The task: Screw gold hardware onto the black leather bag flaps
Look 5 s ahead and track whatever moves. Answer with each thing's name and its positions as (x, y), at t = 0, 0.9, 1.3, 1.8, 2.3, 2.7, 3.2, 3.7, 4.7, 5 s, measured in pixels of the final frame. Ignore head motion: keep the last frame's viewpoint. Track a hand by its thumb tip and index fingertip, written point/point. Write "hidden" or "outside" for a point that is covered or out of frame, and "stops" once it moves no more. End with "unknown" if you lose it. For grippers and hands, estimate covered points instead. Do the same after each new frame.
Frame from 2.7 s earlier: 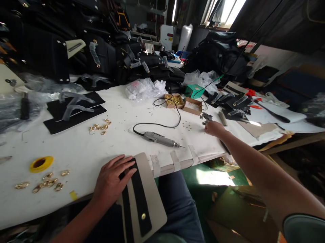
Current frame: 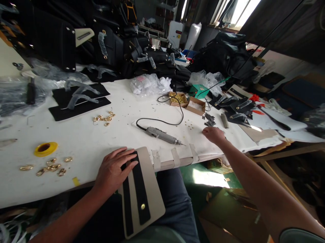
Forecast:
right hand: (204, 133)/(204, 134) (194, 129)/(194, 132) (197, 128)/(195, 128) (197, 132)/(196, 133) (198, 132)/(197, 133) (198, 132)/(198, 132) (196, 129)/(195, 131) (193, 131)/(193, 133) (204, 126)/(202, 127) (206, 132)/(206, 132)

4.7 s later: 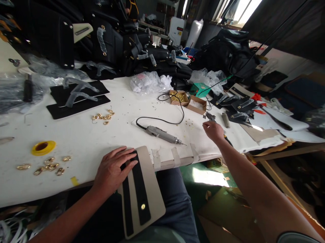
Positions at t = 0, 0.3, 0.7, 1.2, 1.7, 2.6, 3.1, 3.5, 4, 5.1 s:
right hand: (205, 126)/(203, 126) (207, 131)/(207, 131) (206, 133)/(205, 133) (203, 133)/(205, 134) (201, 130)/(200, 128) (191, 126)/(190, 126) stops

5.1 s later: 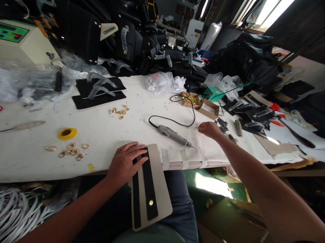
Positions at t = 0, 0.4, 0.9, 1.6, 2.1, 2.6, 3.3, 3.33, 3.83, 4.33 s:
right hand: (200, 129)/(200, 130) (201, 130)/(201, 130) (150, 158)/(150, 160) (147, 157)/(147, 158) (146, 157)/(148, 159) (146, 157)/(148, 159) (147, 155)/(148, 157) (148, 153)/(149, 154) (172, 139)/(174, 136) (147, 140)/(154, 145)

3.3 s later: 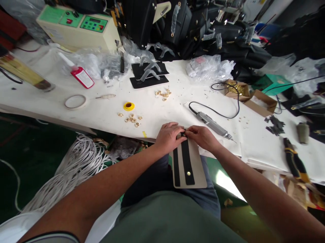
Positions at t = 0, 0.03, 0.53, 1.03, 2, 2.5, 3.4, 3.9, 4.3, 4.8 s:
gray electric screwdriver: (213, 125) (213, 125) (211, 120) (223, 113) (210, 116) (211, 116) (212, 117) (209, 113) (206, 115) (201, 117)
right hand: (187, 133)/(187, 135) (189, 132)/(188, 133) (211, 125)/(213, 123) (202, 116)/(203, 123) (188, 119)/(192, 127) unknown

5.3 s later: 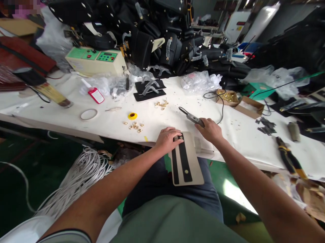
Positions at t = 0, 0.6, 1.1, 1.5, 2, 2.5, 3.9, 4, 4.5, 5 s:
black leather flap with beige back and gold hardware: (185, 159) (184, 157) (168, 151) (172, 153) (171, 161) (172, 164) (169, 139) (167, 138) (166, 141) (168, 143)
gray electric screwdriver: (199, 122) (204, 127) stops
left hand: (182, 140)/(182, 136) (181, 140)/(180, 134) (162, 143)/(165, 146) (167, 147)/(172, 149) (168, 142)/(171, 151) (171, 142)/(172, 151) (170, 143)/(171, 151) (170, 143)/(170, 154) (176, 150)/(176, 151) (171, 145)/(171, 151)
right hand: (196, 124)/(199, 121) (191, 158)/(187, 155) (167, 173)/(163, 168) (171, 148)/(175, 146) (178, 148)/(174, 146) (181, 153)/(174, 149) (176, 161)/(179, 158) (176, 159)/(179, 158) (178, 160)/(183, 160) (178, 160)/(178, 160)

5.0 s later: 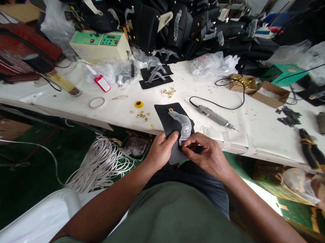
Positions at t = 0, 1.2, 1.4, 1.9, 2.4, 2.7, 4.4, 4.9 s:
black leather flap with beige back and gold hardware: (175, 131) (177, 131) (175, 129) (178, 133) (200, 140) (321, 97) hidden hidden
black leather flap with beige back and wrapped handle: (156, 72) (156, 72) (156, 72) (156, 72) (156, 72) (156, 72) (173, 110) (146, 140)
left hand: (178, 133)/(178, 139) (176, 130)/(177, 136) (173, 127)/(173, 133) (174, 125)/(172, 129) (190, 134)/(192, 134) (184, 133)/(183, 133) (155, 120)/(149, 112) (143, 139)/(152, 140)
right hand: (185, 149)/(185, 148) (185, 150)/(184, 149) (185, 152)/(184, 146) (199, 140)/(200, 131) (214, 135)/(204, 139) outside (171, 110)/(166, 115) (151, 155)/(152, 147)

